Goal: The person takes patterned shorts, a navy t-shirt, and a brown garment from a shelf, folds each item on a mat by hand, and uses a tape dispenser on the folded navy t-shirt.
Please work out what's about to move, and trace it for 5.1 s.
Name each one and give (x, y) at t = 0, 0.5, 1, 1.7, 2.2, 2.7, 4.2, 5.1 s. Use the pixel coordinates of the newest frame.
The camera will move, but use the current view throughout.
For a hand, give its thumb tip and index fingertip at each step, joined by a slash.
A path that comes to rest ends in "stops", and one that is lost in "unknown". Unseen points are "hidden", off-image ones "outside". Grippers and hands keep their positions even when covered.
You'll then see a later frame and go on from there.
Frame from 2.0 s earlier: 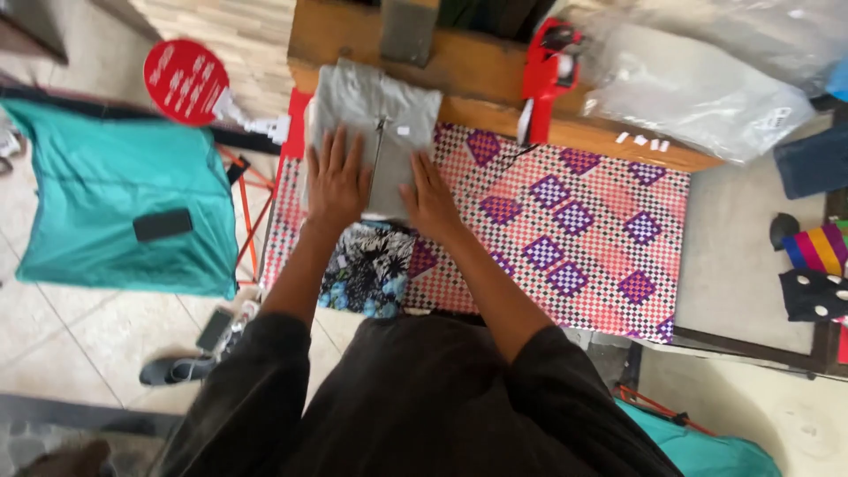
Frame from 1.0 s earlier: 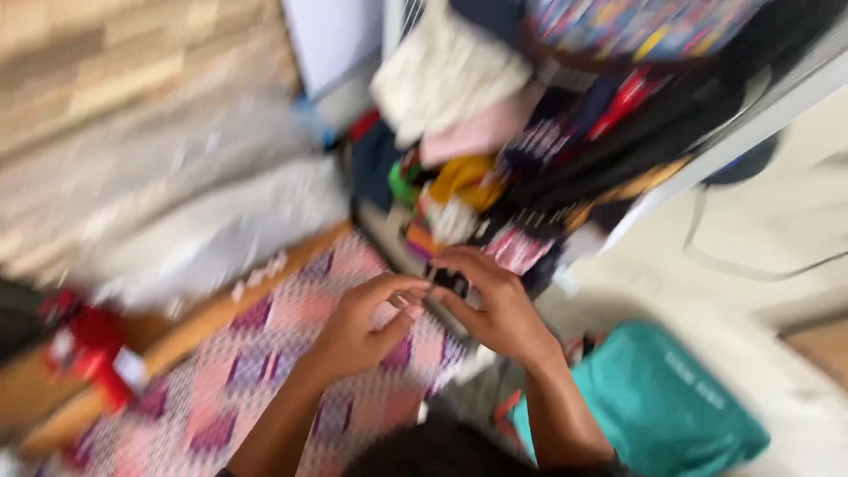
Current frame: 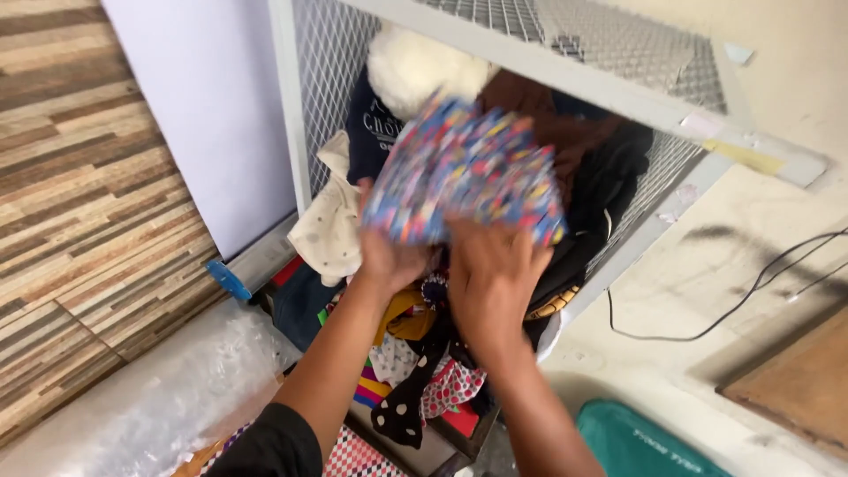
blue patterned shorts: (464, 175) (395, 304) outside outside outside outside outside outside
left hand: (363, 175)/(428, 169) (345, 308)/(367, 297) outside outside outside outside outside outside
right hand: (457, 235)/(449, 226) (386, 377)/(432, 318) outside outside outside (298, 470)/(299, 440) outside outside/(258, 468)

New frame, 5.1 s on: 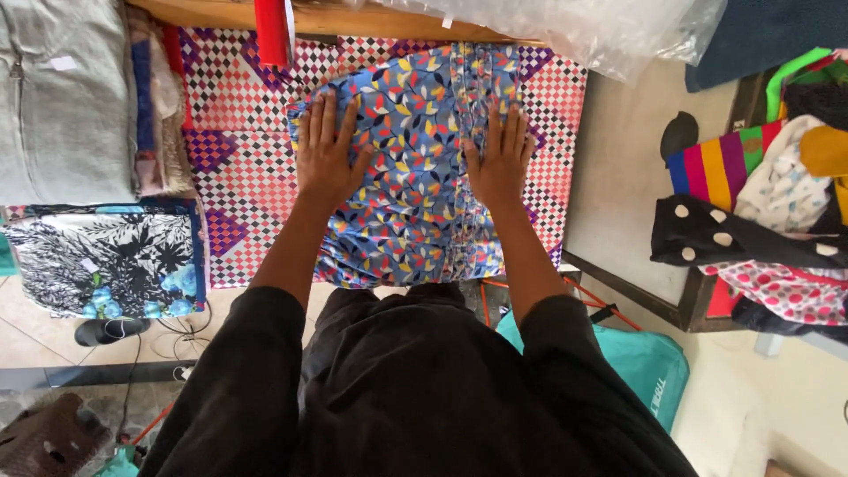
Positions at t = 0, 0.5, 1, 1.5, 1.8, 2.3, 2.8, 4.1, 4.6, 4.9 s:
blue patterned shorts: (408, 166) (421, 185) (424, 175) (422, 167) (425, 171) (414, 181) (413, 181) (416, 161) (419, 157) (417, 154)
left hand: (376, 144)/(355, 100) (397, 176)/(390, 133) (407, 158)/(384, 97) (412, 210)/(404, 171) (411, 211)/(404, 171) (376, 257)/(371, 219) (376, 252)/(369, 217) (352, 217)/(344, 207) (325, 242)/(330, 220) (333, 215)/(319, 198)
right hand: (467, 140)/(495, 107) (414, 170)/(430, 125) (445, 120)/(470, 66) (440, 191)/(452, 157) (466, 184)/(484, 150) (425, 246)/(444, 211) (448, 234)/(467, 203) (469, 211)/(486, 198) (508, 220)/(513, 222) (521, 178)/(527, 189)

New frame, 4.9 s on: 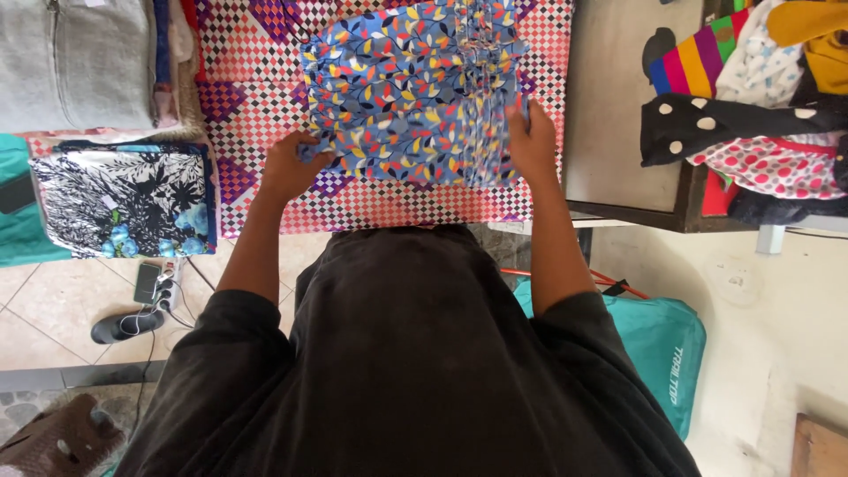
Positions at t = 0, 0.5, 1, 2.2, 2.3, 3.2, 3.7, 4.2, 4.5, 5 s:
blue patterned shorts: (411, 95) (407, 93) (410, 97) (411, 102) (413, 98) (410, 93) (408, 101) (412, 105) (414, 103) (413, 135)
left hand: (333, 156)/(320, 142) (326, 146)/(313, 140) (325, 148)/(312, 143) (312, 154)/(307, 151) (312, 151)/(310, 148) (379, 145)/(374, 111) (401, 132)/(393, 92) (348, 79)/(325, 38) (344, 75)/(331, 44) (328, 128)/(332, 116)
right hand: (511, 109)/(518, 123) (494, 143)/(506, 157) (506, 146)/(508, 157) (511, 151)/(509, 168) (516, 142)/(512, 159) (429, 143)/(446, 103) (422, 127)/(432, 88) (481, 43)/(505, 9) (482, 40)/(483, 32) (512, 152)/(495, 137)

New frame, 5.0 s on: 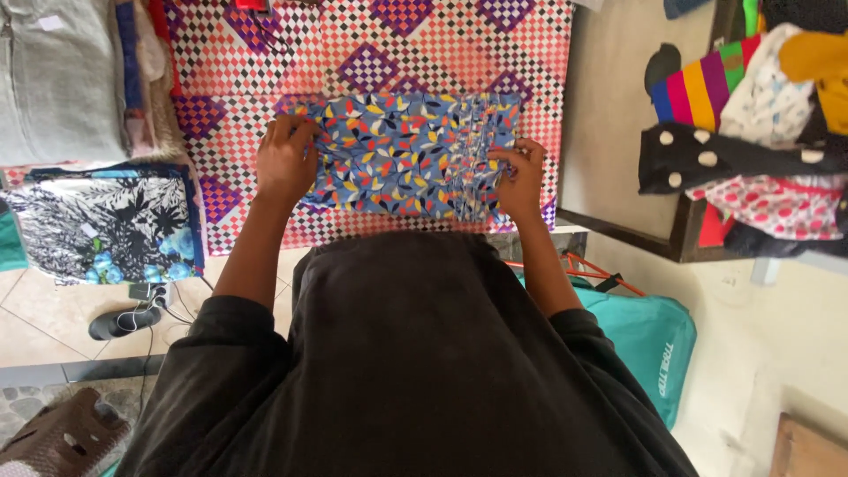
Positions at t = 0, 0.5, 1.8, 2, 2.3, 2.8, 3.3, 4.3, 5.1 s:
blue patterned shorts: (404, 154) (403, 160) (386, 135) (384, 138) (390, 136) (411, 138) (414, 126) (417, 129) (405, 149)
left hand: (315, 146)/(319, 135) (310, 158)/(317, 150) (373, 207)/(366, 209) (365, 210)/(356, 214) (360, 203)/(353, 207) (417, 161)/(420, 126) (421, 143)/(413, 112) (364, 224)/(393, 196) (357, 230)/(381, 212)
right hand: (506, 169)/(488, 155) (512, 186)/(496, 170) (435, 191)/(444, 165) (436, 201)/(443, 167) (433, 210)/(444, 191) (430, 123)/(429, 96) (436, 94)/(441, 60) (456, 218)/(434, 199) (447, 241)/(437, 221)

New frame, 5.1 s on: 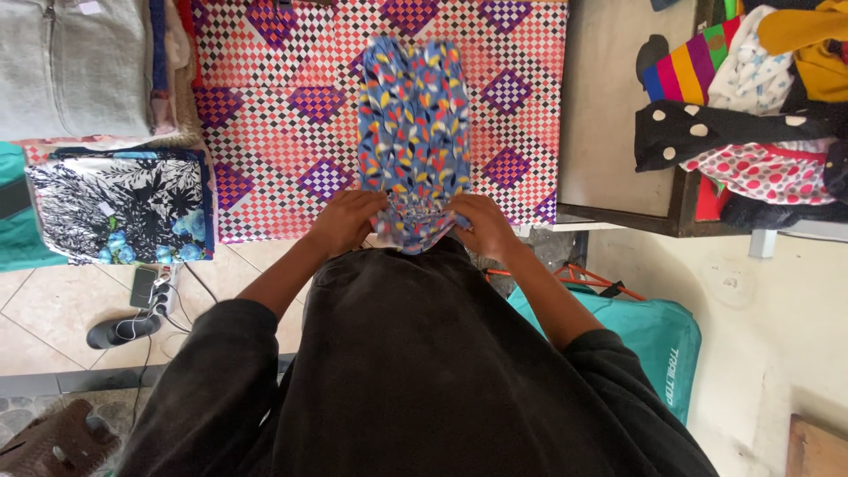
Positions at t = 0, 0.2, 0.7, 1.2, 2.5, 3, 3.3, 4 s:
blue patterned shorts: (415, 139) (416, 145) (418, 143) (422, 135) (427, 143) (431, 128) (429, 131) (423, 148)
left hand: (367, 219)/(391, 200) (374, 193)/(368, 177) (380, 190)/(369, 172) (374, 155)/(369, 148) (363, 140)/(363, 131) (380, 127)/(375, 125) (384, 126)/(374, 128) (378, 184)/(365, 174)
right hand: (454, 229)/(445, 209) (452, 213)/(454, 192) (450, 171)/(463, 188) (466, 150)/(465, 162) (455, 159)/(467, 150) (481, 126)/(480, 132) (481, 121)/(482, 125) (469, 179)/(479, 188)

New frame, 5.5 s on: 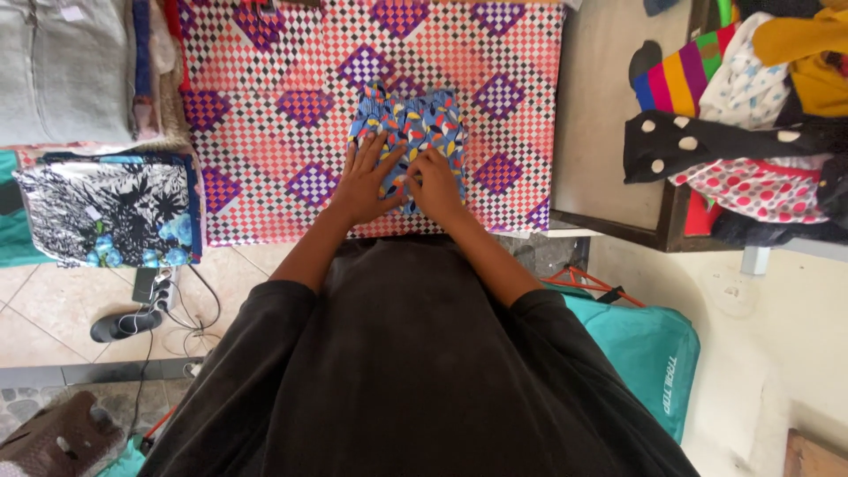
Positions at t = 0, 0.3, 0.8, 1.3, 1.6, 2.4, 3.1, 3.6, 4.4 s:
small white sticker: hidden hidden (400, 95) outside outside outside hidden hidden hidden
small white sticker: hidden outside outside outside outside outside (421, 64) (406, 128) hidden
left hand: (409, 197)/(407, 146) (408, 190)/(407, 144) (387, 136)/(389, 118) (390, 134)/(395, 126) (390, 134)/(395, 124) (390, 134)/(396, 125) (394, 134)/(396, 127) (399, 178)/(396, 137) (397, 206)/(398, 149)
right hand: (406, 175)/(409, 176) (405, 178)/(409, 180) (407, 97)/(410, 102) outside outside (432, 2)/outside outside/(458, 6) (414, 140)/(411, 137) (419, 171)/(419, 169)

